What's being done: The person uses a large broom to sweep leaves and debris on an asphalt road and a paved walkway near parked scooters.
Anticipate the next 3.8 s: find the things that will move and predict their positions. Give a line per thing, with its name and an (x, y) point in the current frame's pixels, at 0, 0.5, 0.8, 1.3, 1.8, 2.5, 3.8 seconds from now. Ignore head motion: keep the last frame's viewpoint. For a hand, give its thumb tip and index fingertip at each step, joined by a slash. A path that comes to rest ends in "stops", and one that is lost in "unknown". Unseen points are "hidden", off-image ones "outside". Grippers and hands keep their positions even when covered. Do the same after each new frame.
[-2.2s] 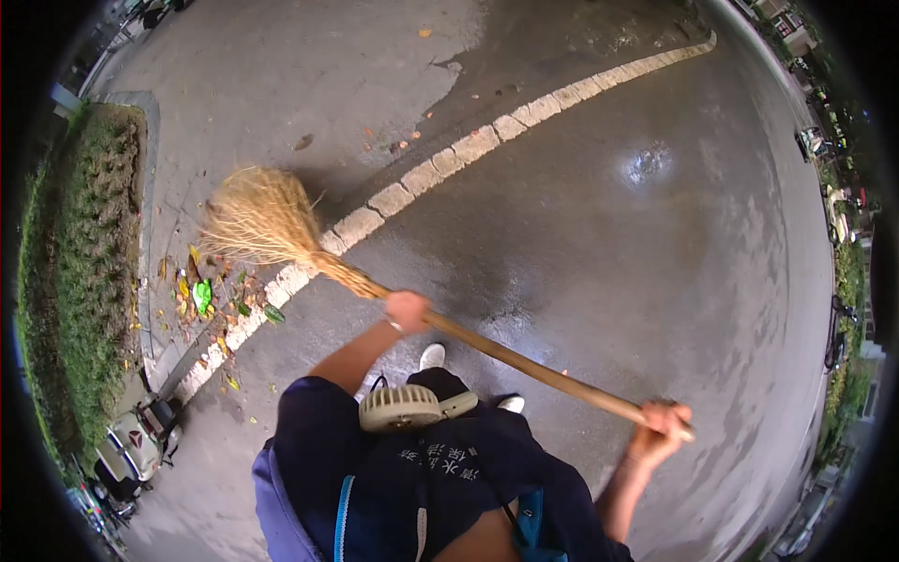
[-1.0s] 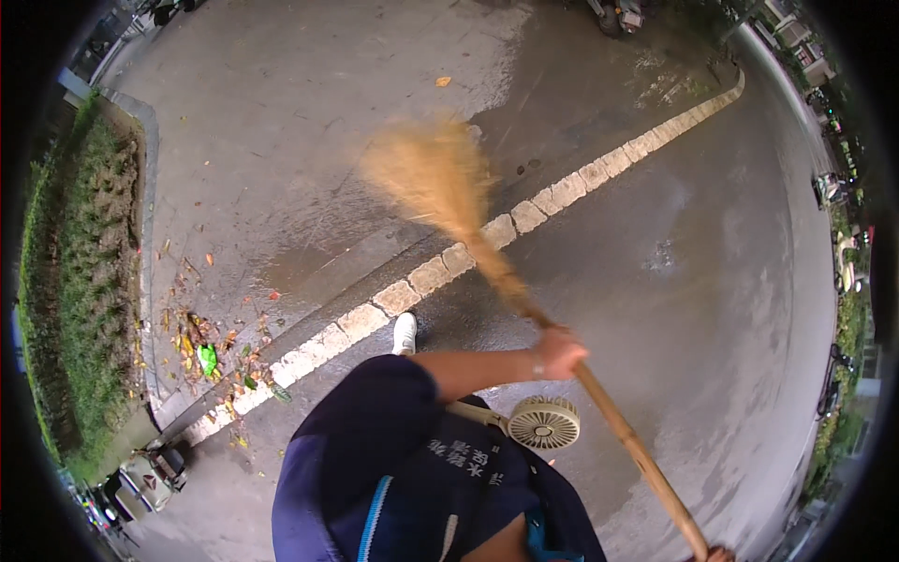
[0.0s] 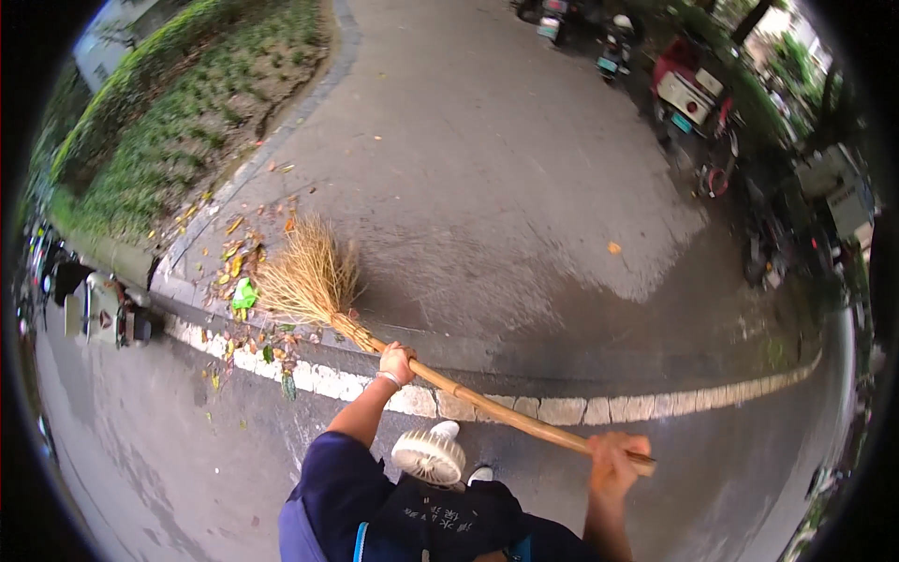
large straw broom with bamboo handle: (400, 360) (358, 507) (327, 495) (220, 303) (202, 424) (170, 397) (126, 305)
pile of fallen leaves and litter: (250, 288) (220, 321) (220, 321) (173, 291) (241, 244) stops
left hand: (416, 370)/(415, 364) (396, 482)/(386, 479) (364, 483)/(359, 483) (291, 287)/(293, 287) (258, 412)/(253, 409) (234, 395)/(232, 393) (178, 320)/(178, 317)
right hand: (625, 447)/(632, 450) (633, 388)/(638, 374) (333, 394)/(337, 387) (179, 340)/(182, 330) (330, 413)/(365, 404) (121, 415)/(128, 415) (72, 354)/(73, 358)

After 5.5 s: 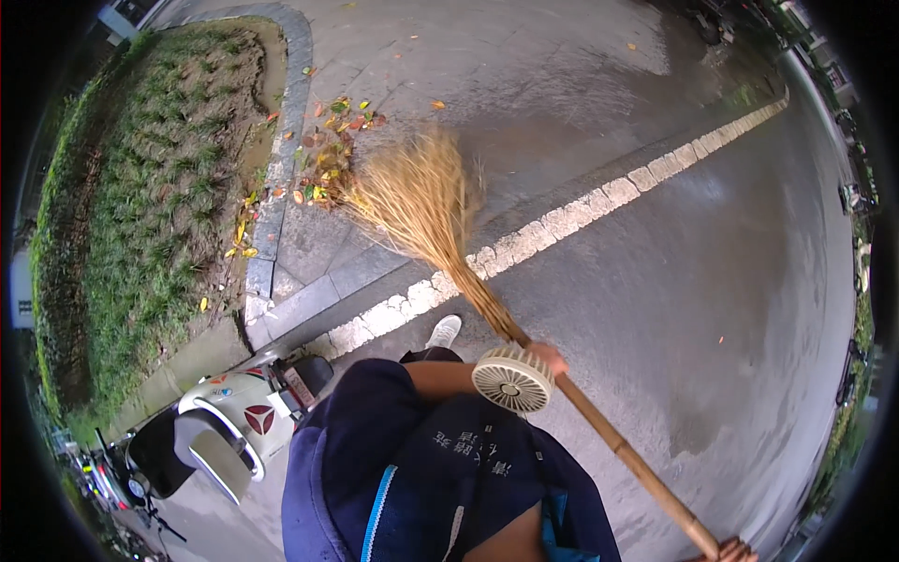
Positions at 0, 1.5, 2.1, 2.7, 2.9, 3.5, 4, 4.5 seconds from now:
large straw broom with bamboo handle: (508, 330) (569, 173) (749, 266) (768, 415) (764, 400) (737, 136) (747, 100) (754, 74)
left hand: (548, 378)/(549, 374) (500, 184)/(500, 180) (689, 259)/(689, 252) (724, 436)/(727, 439) (721, 422)/(724, 423) (709, 164)/(707, 162) (736, 131)/(735, 128) (752, 102)/(753, 103)
right hand: (749, 550)/(741, 552) (711, 228)/(713, 232) (799, 432)/(793, 439) (783, 520)/(785, 518) (799, 458)/(800, 457) (810, 200)/(810, 203) (826, 182)/(826, 186) (819, 105)/(819, 107)

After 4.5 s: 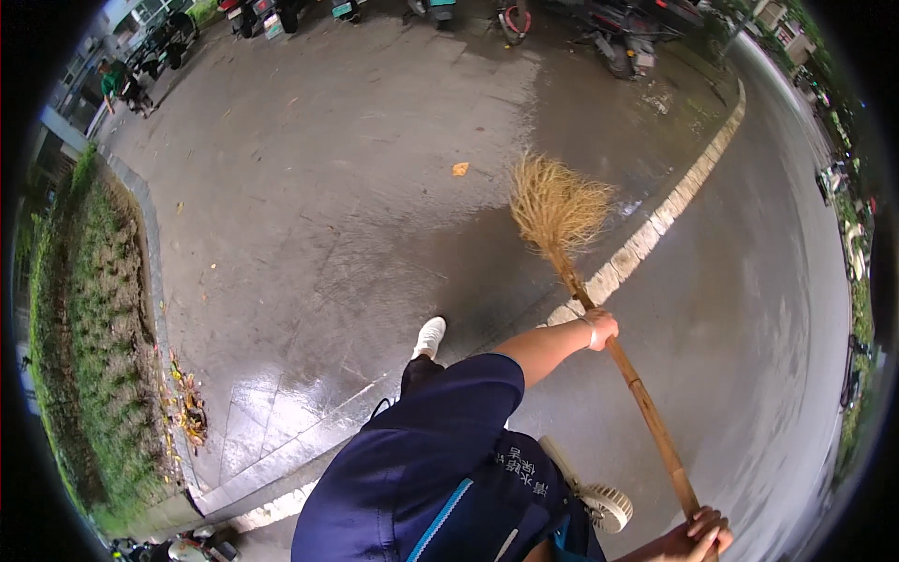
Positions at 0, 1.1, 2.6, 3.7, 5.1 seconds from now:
large straw broom with bamboo handle: (593, 312) (265, 337) (302, 382) (312, 337) (375, 91)
left hand: (602, 341)/(605, 339) (326, 313)/(326, 300) (383, 362)/(377, 355) (381, 347)/(378, 341) (416, 142)/(418, 139)
right hand: (723, 524)/(714, 533) (439, 227)/(450, 216) (602, 309)/(615, 292) (665, 365)/(668, 368) (545, 59)/(528, 75)

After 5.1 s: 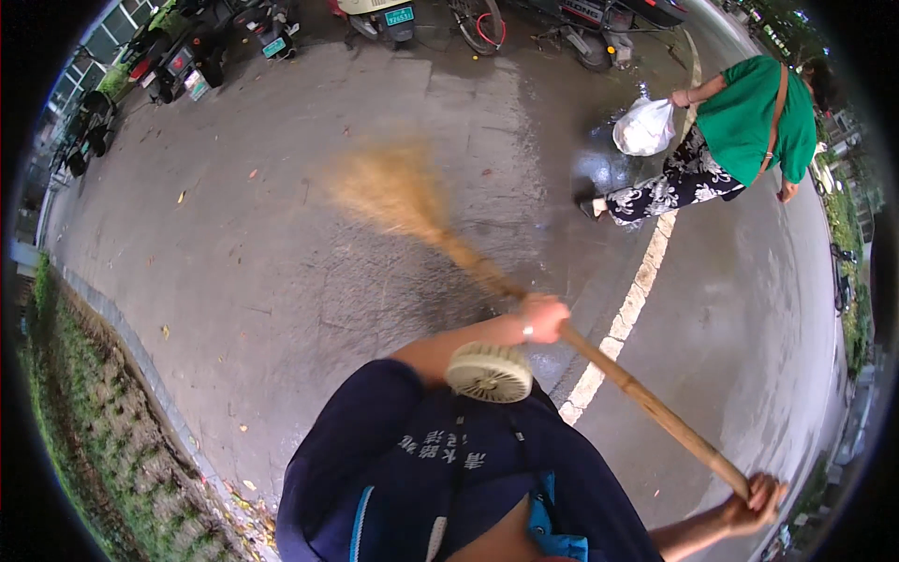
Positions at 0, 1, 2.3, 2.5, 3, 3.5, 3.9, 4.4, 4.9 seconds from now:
large straw broom with bamboo handle: (506, 289) (587, 115) (418, 35) (393, 43) outside (299, 34) outside (277, 1) (235, 30)
left hand: (553, 330)/(553, 324) (612, 175)/(613, 172) (464, 66)/(461, 67) (408, 88)/(406, 91) (422, 9)/(421, 8) (319, 63)/(318, 66) outside (302, 8)/(301, 9) (259, 46)/(258, 46)
right hand: (776, 487)/(769, 492) (806, 230)/(801, 234) outside outside outside outside outside outside outside

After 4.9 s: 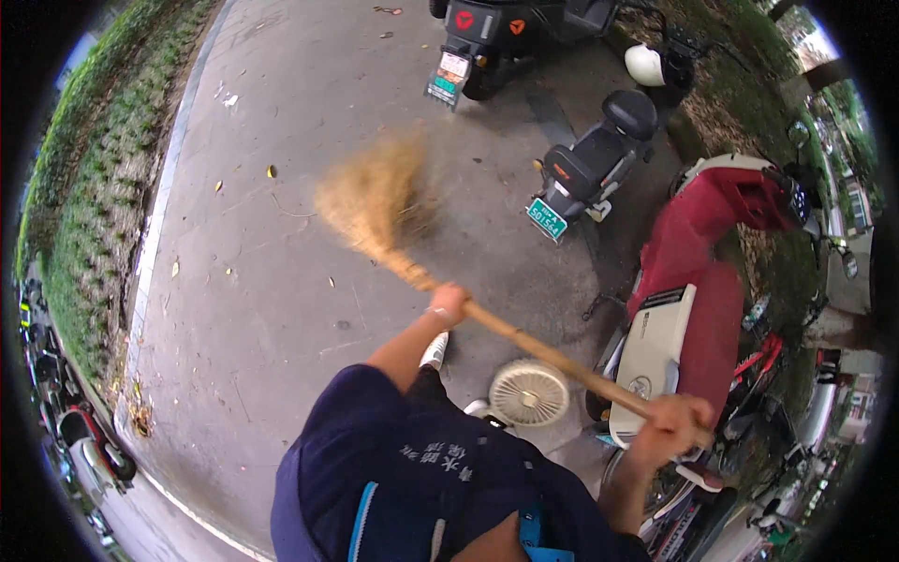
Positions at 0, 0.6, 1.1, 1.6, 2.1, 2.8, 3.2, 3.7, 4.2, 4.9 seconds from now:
large straw broom with bamboo handle: (447, 298) (468, 415) (322, 431) (381, 495) (285, 529) (234, 408) (416, 317) (376, 133) (334, 56) outside
left hand: (466, 307)/(468, 302) (512, 417)/(517, 412) (377, 427)/(376, 424) (453, 506)/(455, 498) (322, 497)/(316, 494) (300, 392)/(298, 384) (472, 373)/(474, 362) (410, 183)/(412, 181) (364, 100)/(366, 100) (414, 27)/(414, 30)
right hand: (682, 403)/(686, 414) outside outside unknown

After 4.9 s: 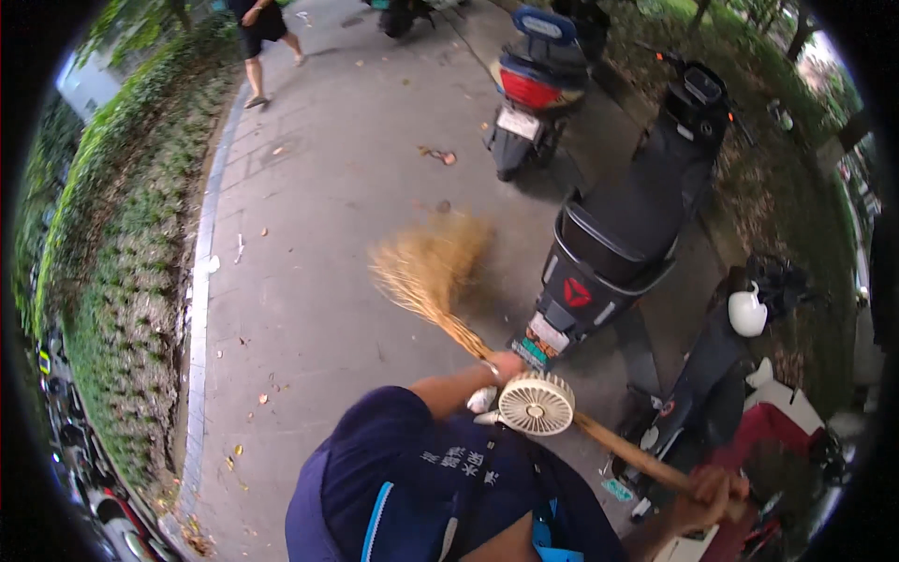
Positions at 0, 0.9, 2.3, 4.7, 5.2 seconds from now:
large straw broom with bamboo handle: (494, 362) (434, 143) (416, 23) outside outside
left hand: (518, 380)/(515, 376) (464, 187)/(464, 186) (438, 45)/(434, 46) outside outside
right hand: (728, 477)/(730, 480) (650, 191)/(653, 204) outside outside outside

